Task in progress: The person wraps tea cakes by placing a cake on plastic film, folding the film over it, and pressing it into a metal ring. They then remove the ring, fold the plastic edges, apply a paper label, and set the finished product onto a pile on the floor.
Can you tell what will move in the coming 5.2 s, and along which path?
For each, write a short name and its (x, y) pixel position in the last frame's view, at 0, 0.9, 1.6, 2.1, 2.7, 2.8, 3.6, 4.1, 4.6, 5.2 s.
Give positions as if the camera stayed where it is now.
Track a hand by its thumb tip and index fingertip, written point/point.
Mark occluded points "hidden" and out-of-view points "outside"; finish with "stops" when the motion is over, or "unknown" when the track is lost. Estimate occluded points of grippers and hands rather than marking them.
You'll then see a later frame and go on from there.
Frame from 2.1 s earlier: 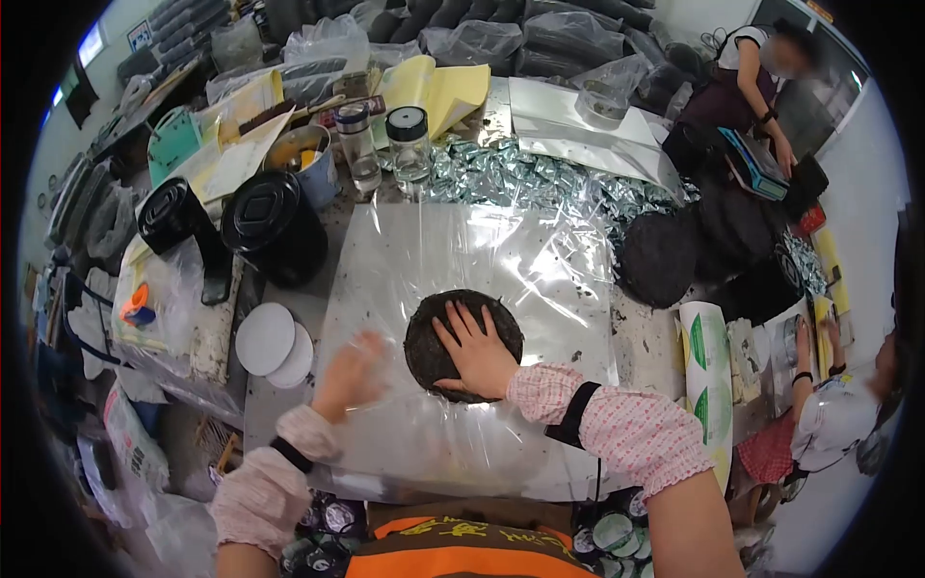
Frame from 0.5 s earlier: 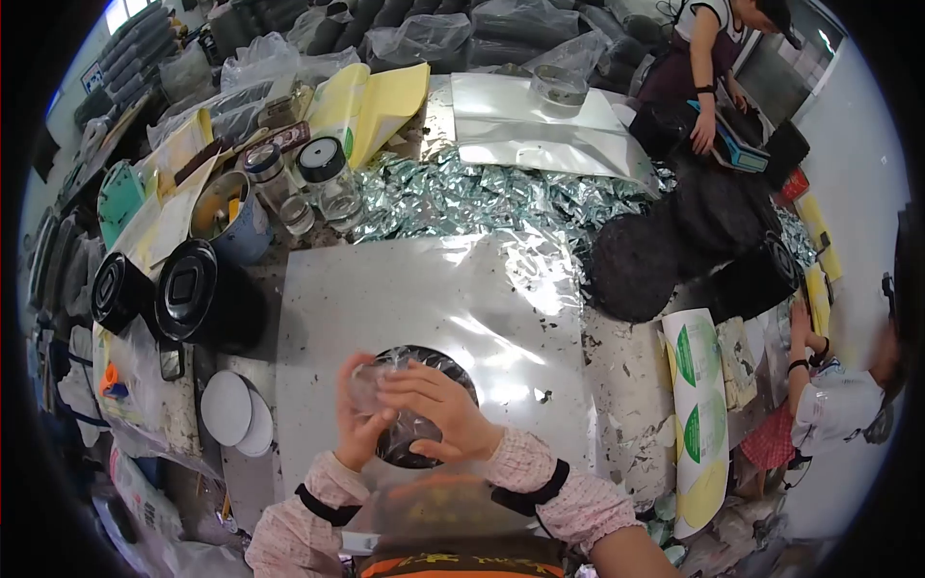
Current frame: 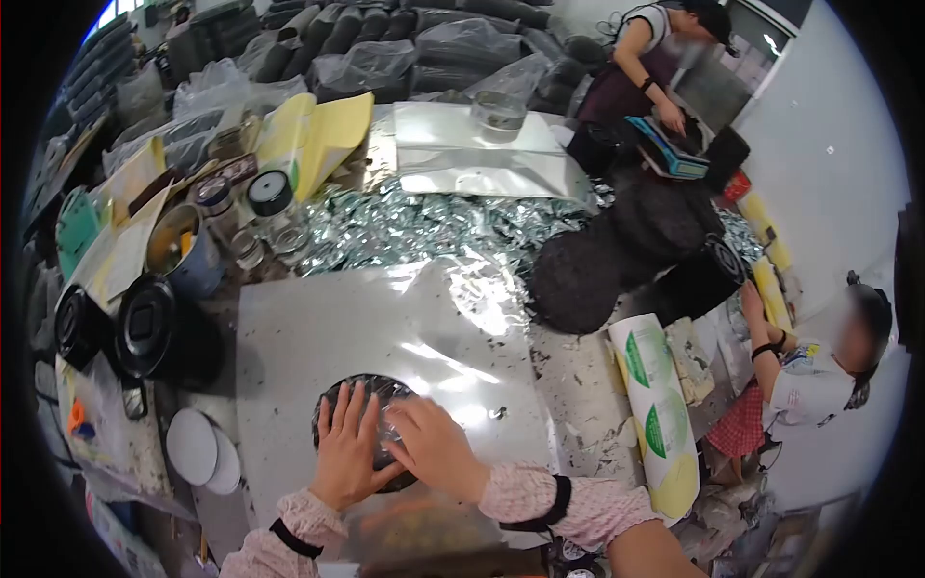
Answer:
dark round tea cake: (366, 431) (376, 428) (374, 436) (377, 434) (386, 437) (386, 438) (383, 438) (371, 438) stops
small silver foil sachet: hidden (531, 252) (382, 442) (386, 428) (401, 435) (400, 436) (399, 437) (390, 435) hidden hidden
round green paper label: (666, 426) (666, 426) (666, 426) (666, 426) (666, 426) (670, 418) (658, 419) (489, 430) (373, 436) (377, 425)
left hand: (403, 461)/(372, 400) (399, 448)/(384, 400) (399, 462)/(371, 401) (398, 456)/(392, 413) (399, 457)/(392, 414) (398, 457)/(392, 414) (401, 457)/(395, 414) (404, 459)/(383, 413) (396, 458)/(383, 415) (326, 426)/(317, 405)
right hand: (392, 435)/(386, 415) (520, 260)/(527, 247) (378, 416)/(380, 400) (484, 431)/(486, 428) (655, 437)/(662, 427) (655, 440)/(662, 429) (679, 429)/(677, 425) (481, 446)/(499, 394) (376, 446)/(370, 386) (347, 473)/(330, 425)

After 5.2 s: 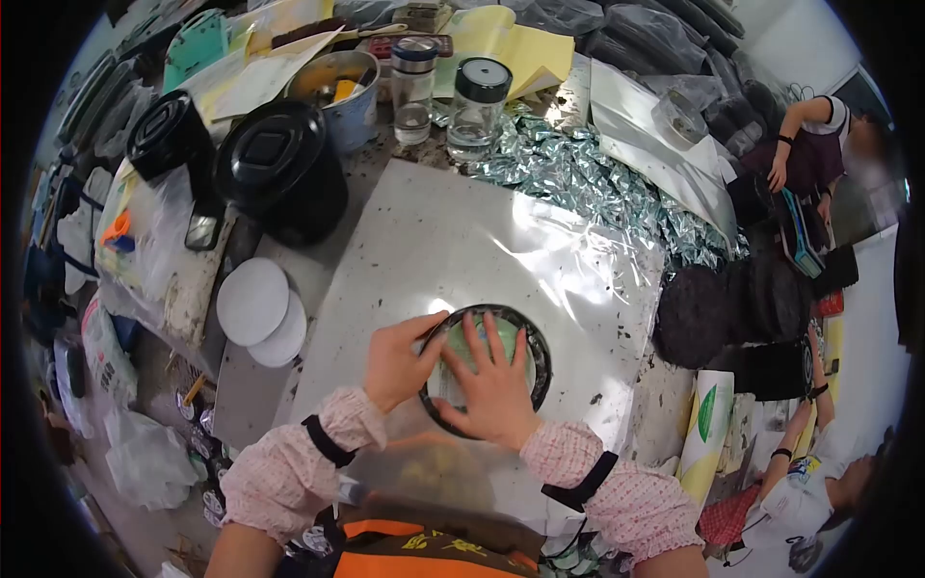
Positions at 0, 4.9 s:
dark round tea cake: (486, 370) (224, 468)
round green paper label: (484, 361) (221, 466)

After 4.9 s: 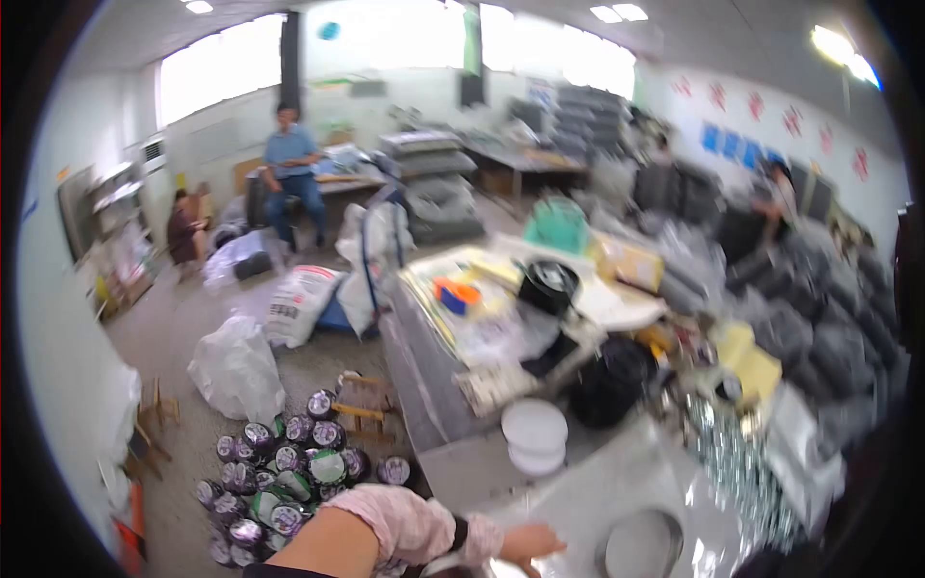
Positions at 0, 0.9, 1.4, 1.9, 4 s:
clear plastic film sheet: hidden (597, 552) (610, 535) (622, 517) (622, 517)

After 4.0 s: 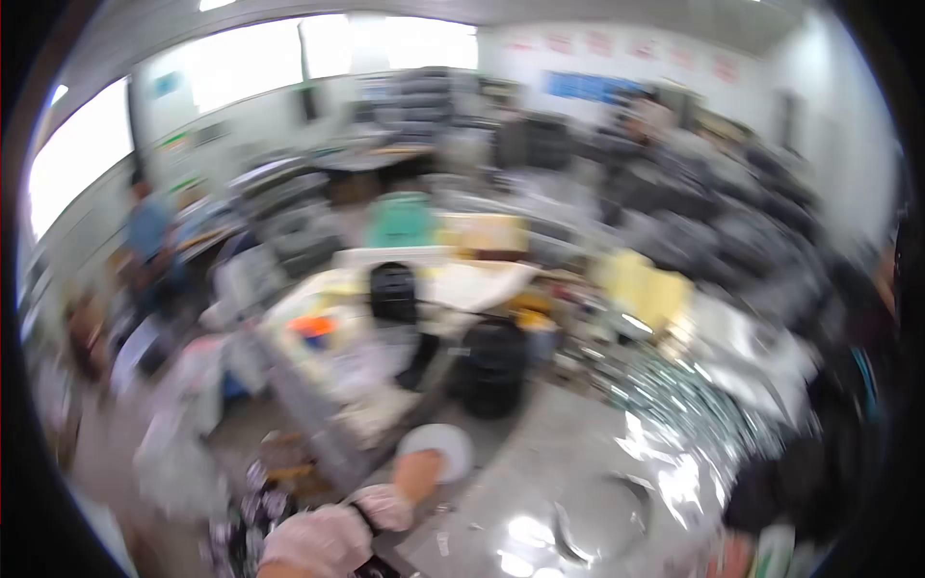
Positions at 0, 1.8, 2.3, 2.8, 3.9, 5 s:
dark round tea cake: hidden hidden hidden hidden (628, 505) (648, 509)
round black plastic tray: (494, 350) (494, 350) (494, 350) (494, 350) (496, 343) (610, 514)

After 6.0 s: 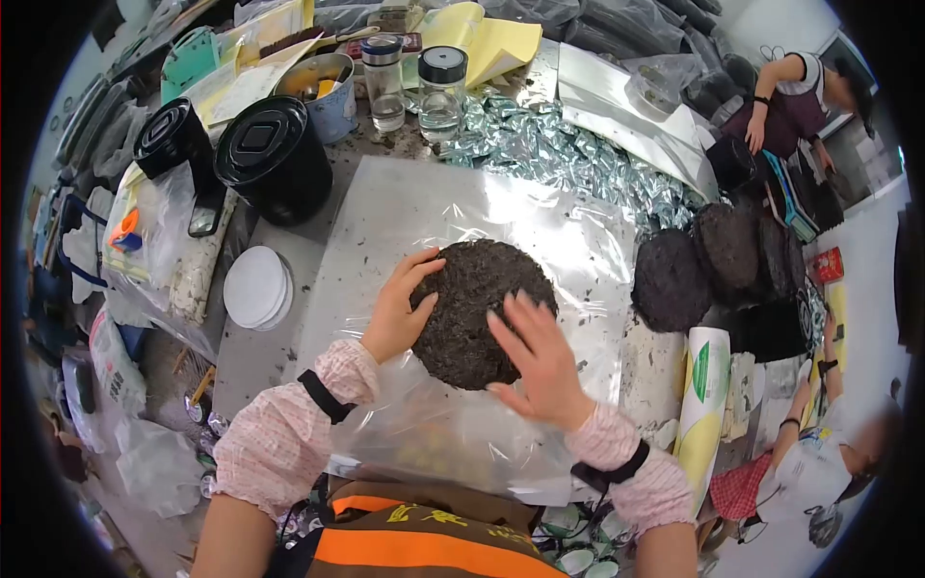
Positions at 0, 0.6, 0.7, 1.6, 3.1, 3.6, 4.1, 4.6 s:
clear plastic film sheet: (470, 329) (470, 329) (470, 329) (470, 329) (489, 311) (473, 318) (479, 329) (478, 330)
dark round tea cake: (483, 314) (476, 311) (476, 312) (472, 315) (478, 318) (474, 317) (467, 311) (463, 302)
left hand: (431, 297)/(443, 262) (468, 336)/(511, 287) (465, 323)/(506, 288) (462, 492)/(478, 475) (483, 328)/(479, 304) (477, 348)/(489, 299) (499, 351)/(500, 298) (500, 344)/(496, 293)
right hand: (481, 390)/(485, 323) (441, 356)/(447, 300) (441, 354)/(448, 294) (442, 354)/(452, 283) (536, 312)/(541, 282) (487, 343)/(483, 329) (550, 253)/(552, 252) (468, 152)/(491, 142)

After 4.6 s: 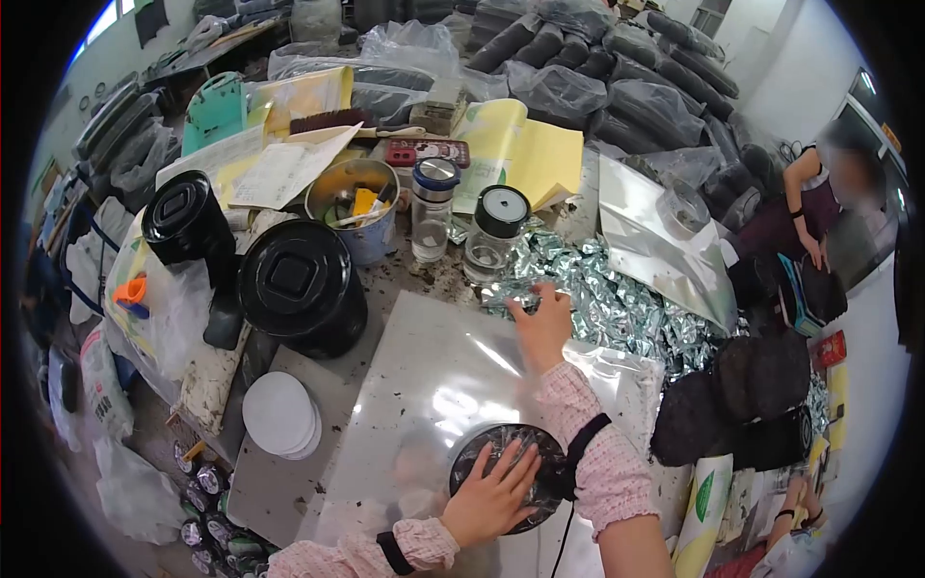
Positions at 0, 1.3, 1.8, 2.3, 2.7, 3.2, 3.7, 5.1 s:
metal ring mold: (507, 478) (507, 478) (507, 478) (507, 478) (507, 478) (507, 478) (507, 478) (560, 512)
clear plastic film sheet: (507, 478) (511, 483) (489, 459) (486, 477) (512, 487) (524, 487) (522, 491) (483, 496)
dark round tea cake: (507, 478) (515, 491) (486, 469) (480, 491) (518, 492) (531, 491) (526, 496) (483, 496)
small silver foil sachet: (523, 301) (608, 411) (579, 440) (549, 467) (524, 487) (537, 482) (535, 482) hidden
round green paper label: (711, 490) (711, 490) (711, 490) (711, 490) (711, 490) (719, 492) (788, 500) (485, 489)
left hand: (535, 507)/(535, 462) (531, 505)/(538, 463) (535, 508)/(539, 472) (528, 514)/(525, 471) (526, 510)/(534, 465) (527, 504)/(540, 459) (534, 509)/(543, 460) (524, 524)/(519, 493)
right hand: (513, 303)/(537, 292) (614, 417)/(618, 392) (621, 326)/(623, 318) (513, 475)/(526, 459) (527, 494)/(526, 490) (701, 504)/(710, 495) (768, 509)/(765, 504) (527, 489)/(540, 455)

